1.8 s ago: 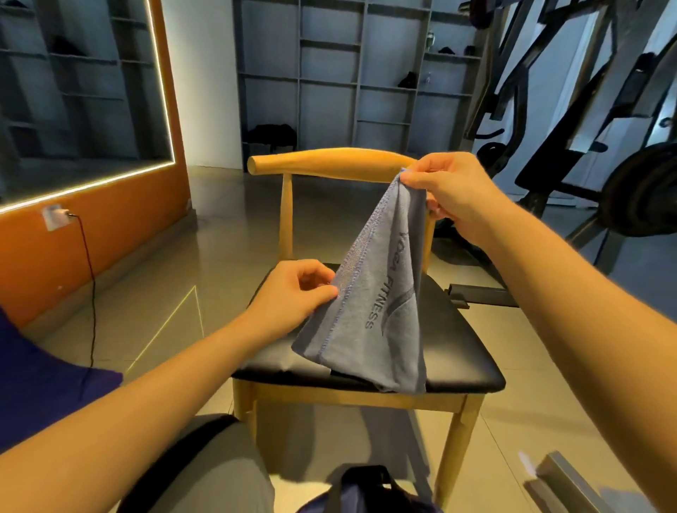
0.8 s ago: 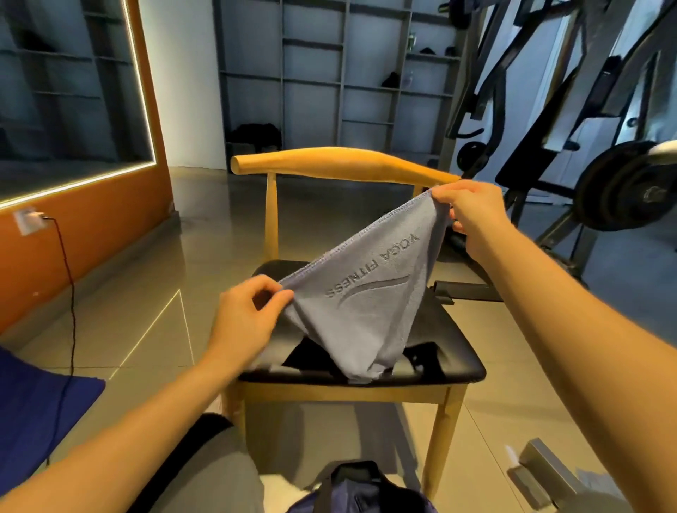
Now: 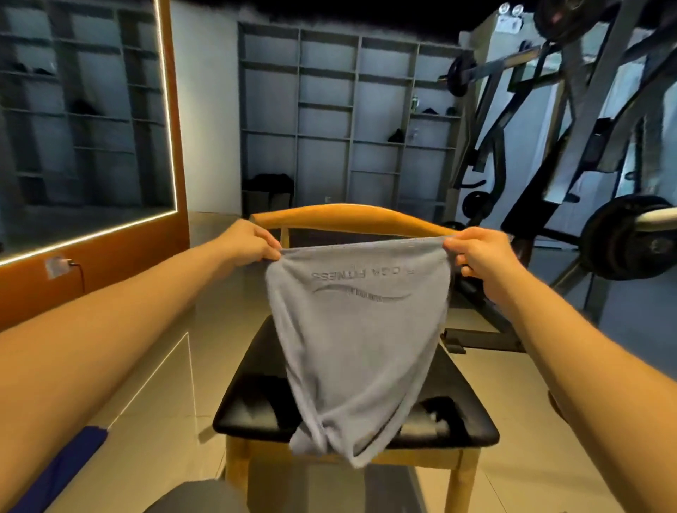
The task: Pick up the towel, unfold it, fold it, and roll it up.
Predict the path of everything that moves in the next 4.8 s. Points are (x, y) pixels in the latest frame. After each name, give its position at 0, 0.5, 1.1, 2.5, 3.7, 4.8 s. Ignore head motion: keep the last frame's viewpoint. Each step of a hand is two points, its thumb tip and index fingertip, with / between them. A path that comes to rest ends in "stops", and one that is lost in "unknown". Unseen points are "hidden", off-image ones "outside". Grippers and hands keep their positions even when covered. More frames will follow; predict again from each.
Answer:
blue-grey yoga fitness towel: (358, 338) (344, 345) (342, 409) (340, 399) (340, 410) (339, 413)
left hand: (279, 253)/(282, 250) (268, 371)/(278, 373) (265, 460)/(253, 458) (284, 315)/(286, 312) (296, 318)/(291, 314) (333, 341)/(323, 354)
right hand: (443, 240)/(442, 241) (434, 378)/(433, 379) (427, 452)/(431, 453) (364, 325)/(366, 329) (365, 324)/(361, 330) (362, 359)/(370, 364)

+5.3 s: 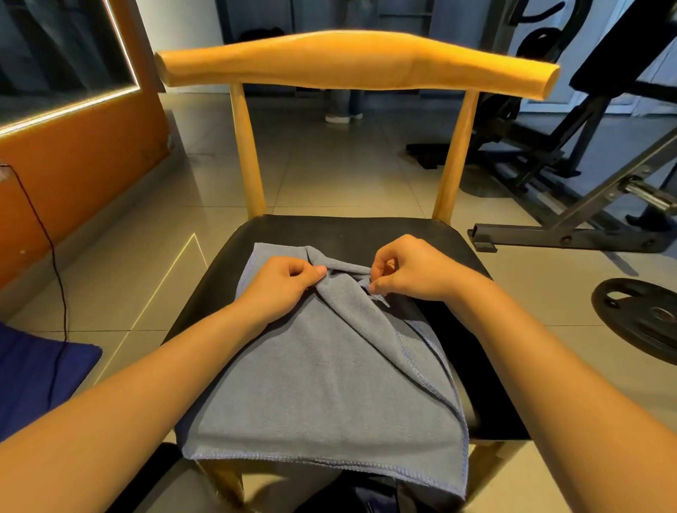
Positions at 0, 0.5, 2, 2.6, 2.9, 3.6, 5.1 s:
blue-grey yoga fitness towel: (330, 370) (330, 369) (336, 357) (337, 332) (341, 308) (338, 332) (345, 336)
left hand: (324, 262)/(322, 288) (327, 260)/(328, 284) (285, 246)/(280, 233) (257, 225)/(259, 231) (252, 208)/(260, 206) (196, 273)/(211, 275) (254, 305)/(237, 309)
right hand: (368, 288)/(377, 285) (397, 257)/(398, 263) (410, 252)/(415, 256) (417, 238)/(417, 237) (422, 213)/(419, 210) (473, 269)/(462, 262) (425, 273)/(435, 268)

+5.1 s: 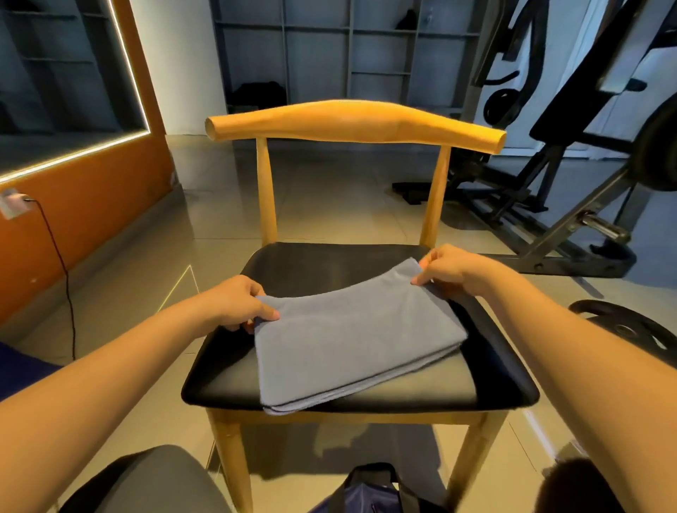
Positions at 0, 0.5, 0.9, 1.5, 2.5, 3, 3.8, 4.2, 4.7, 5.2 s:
blue-grey yoga fitness towel: (354, 336) (334, 325) (340, 315) (338, 327) (344, 329) (354, 331) (358, 322) (356, 316) (360, 308) (362, 298)
left hand: (280, 311)/(266, 314) (283, 338)/(270, 333) (282, 348)/(292, 340) (286, 338)/(284, 340) (293, 331)/(287, 336) (305, 324)/(298, 344) (320, 308)/(316, 316) (329, 307)/(322, 307) (328, 283)/(325, 303) (338, 268)/(325, 290)
right hand: (416, 285)/(424, 280) (346, 296)/(346, 299) (344, 399)/(345, 376) (370, 361)/(371, 363) (373, 360)/(379, 360) (383, 354)/(406, 376) (397, 327)/(413, 352) (376, 334)/(394, 332) (396, 287)/(400, 302) (401, 273)/(404, 291)

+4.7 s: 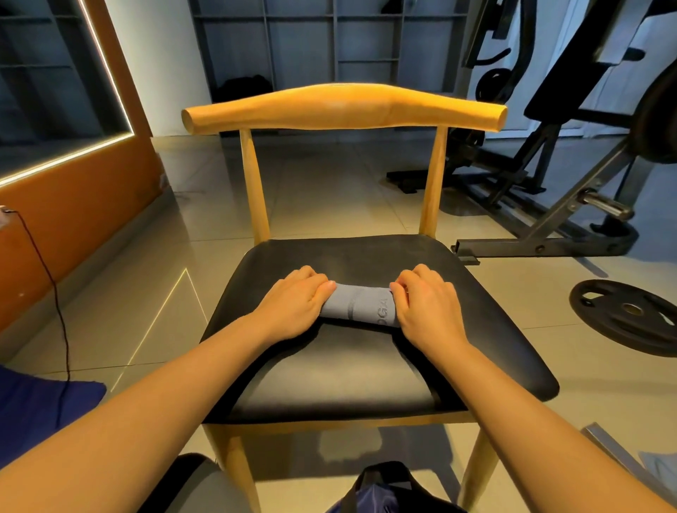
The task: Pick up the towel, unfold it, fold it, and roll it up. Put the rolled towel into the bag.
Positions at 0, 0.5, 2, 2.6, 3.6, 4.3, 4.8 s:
blue-grey yoga fitness towel: (360, 305) (362, 294) outside outside outside outside outside
navy duffel bag: (391, 493) (391, 493) outside outside outside stops
left hand: (325, 281)/(323, 302) (334, 264)/(322, 288) outside outside outside outside outside
right hand: (398, 280)/(402, 296) (402, 264)/(406, 284) outside outside outside outside outside

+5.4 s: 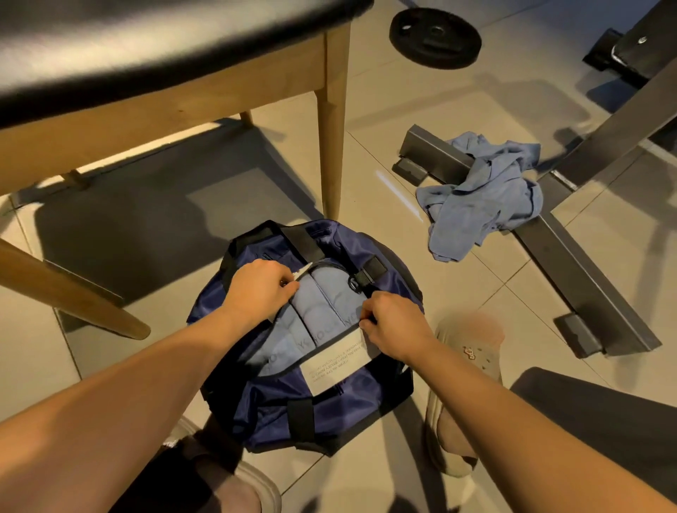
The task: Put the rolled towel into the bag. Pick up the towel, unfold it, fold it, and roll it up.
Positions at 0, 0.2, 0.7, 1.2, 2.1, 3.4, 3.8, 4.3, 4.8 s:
blue-grey yoga fitness towel: (478, 203) (478, 203) (478, 203) (476, 204) (490, 87) hidden outside outside outside
navy duffel bag: (309, 338) (315, 331) (236, 210) stops
left hand: (297, 281)/(292, 284) (308, 265)/(294, 271) (427, 216)/(422, 219) (445, 229)/(435, 230) outside unknown
right hand: (362, 315)/(363, 320) (364, 302)/(364, 311) (463, 237)/(474, 240) (470, 240)/(469, 236) outside/(587, 4) unknown

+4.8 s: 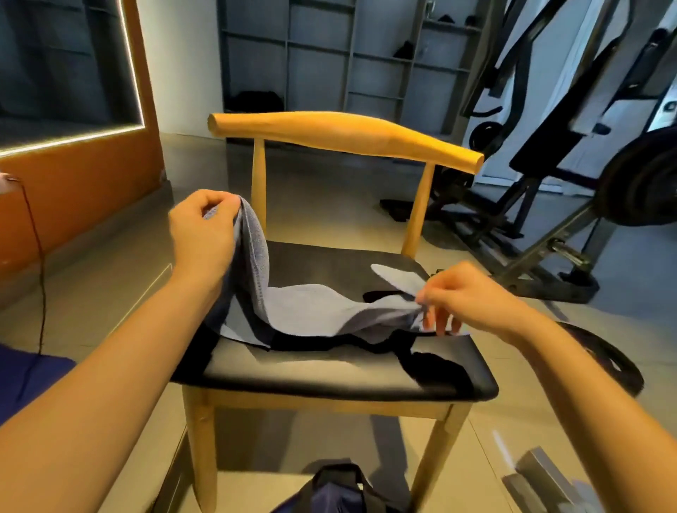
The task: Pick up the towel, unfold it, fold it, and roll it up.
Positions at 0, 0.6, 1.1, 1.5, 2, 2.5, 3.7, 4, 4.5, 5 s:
blue-grey yoga fitness towel: (312, 307) (334, 340) (325, 328) (365, 292) (382, 317) (388, 349) (390, 363) (406, 380) (447, 470) (457, 386)
left hand: (233, 200)/(240, 200) (301, 265)/(306, 273) (230, 221)/(235, 224) (302, 190)/(302, 201) (420, 182)/(431, 181) (445, 245)/(447, 237) (345, 451)/(325, 454) (324, 367)/(329, 372) (426, 380)/(418, 383) (388, 355)/(392, 357)
right hand: (421, 296)/(425, 317) (376, 297)/(391, 296) (433, 217)/(432, 225) (443, 172)/(437, 174) (450, 168)/(440, 185) (461, 239)/(448, 264) (493, 318)/(483, 310) (519, 360)/(508, 352) (520, 383)/(505, 377) (465, 236)/(461, 239)

